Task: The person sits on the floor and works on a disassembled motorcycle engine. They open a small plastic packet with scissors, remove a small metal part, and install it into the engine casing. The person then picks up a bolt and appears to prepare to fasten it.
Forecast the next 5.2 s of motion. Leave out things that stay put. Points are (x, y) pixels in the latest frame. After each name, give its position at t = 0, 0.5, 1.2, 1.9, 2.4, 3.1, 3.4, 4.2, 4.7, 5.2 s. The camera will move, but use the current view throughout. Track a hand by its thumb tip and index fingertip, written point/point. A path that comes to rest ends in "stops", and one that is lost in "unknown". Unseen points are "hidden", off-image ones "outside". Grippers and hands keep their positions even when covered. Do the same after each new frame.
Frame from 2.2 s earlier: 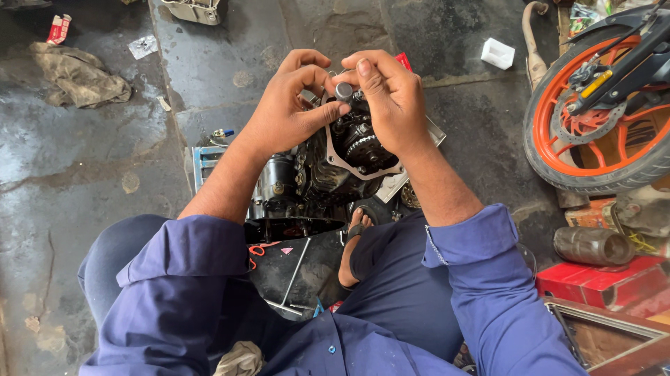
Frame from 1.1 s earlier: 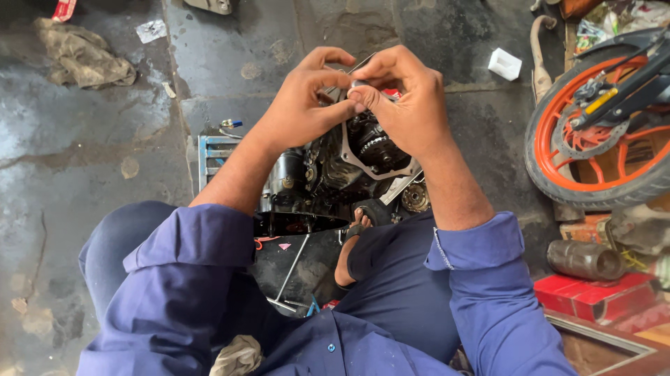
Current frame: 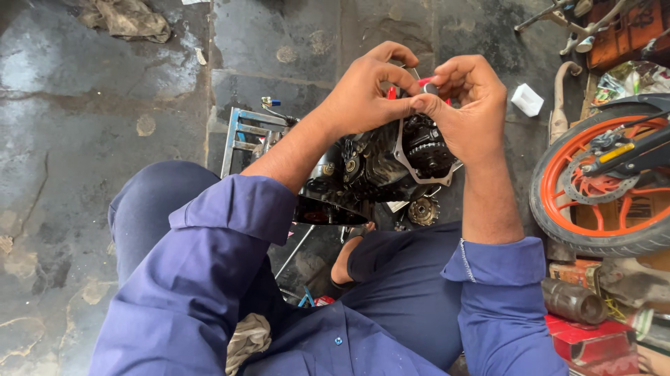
silver round-headed metal bolt: (430, 90) (431, 91) (423, 86) (424, 91) (419, 90) (406, 100) (407, 101) (413, 105) (416, 108) (421, 103)
left hand: (429, 105)/(426, 89) (428, 102)/(429, 86) (426, 102)/(423, 90) (419, 103)/(423, 93) (414, 101)/(422, 92) (385, 128)/(393, 115) (390, 137)/(402, 116) (397, 147)/(410, 113) (402, 140)/(397, 84) (402, 141)/(400, 93)
right hand: (417, 94)/(437, 66) (420, 97)/(436, 72) (421, 96)/(425, 74) (421, 94)/(428, 69) (410, 97)/(420, 80) (412, 94)/(402, 82) (405, 100)/(400, 86) (417, 91)/(417, 78) (420, 109)/(418, 93) (409, 110)/(411, 93)

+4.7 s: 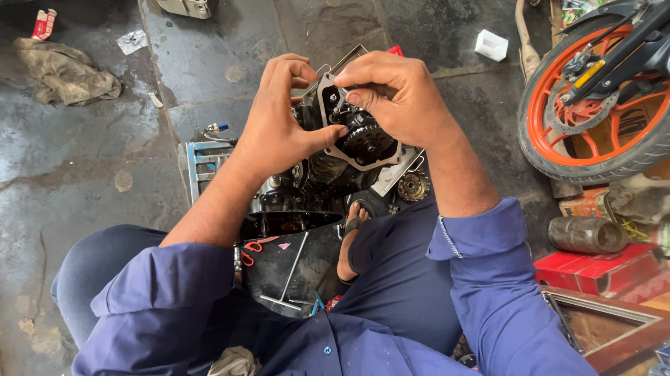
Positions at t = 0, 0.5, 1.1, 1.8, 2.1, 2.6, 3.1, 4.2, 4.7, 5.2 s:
left hand: (339, 133)/(315, 79) (342, 133)/(325, 86) (341, 148)/(324, 114) (326, 105)/(333, 84) (322, 97)/(332, 90) (322, 102)/(334, 89) (322, 130)/(327, 114) (310, 115)/(325, 105) stops
right hand: (346, 97)/(337, 83) (335, 101)/(331, 84) (350, 83)/(335, 87) (346, 97)/(341, 86) (352, 93)/(341, 82) (350, 96)/(338, 86) (349, 97)/(342, 90) (337, 105)/(336, 87) (339, 101)/(330, 87) (344, 97)/(333, 82)

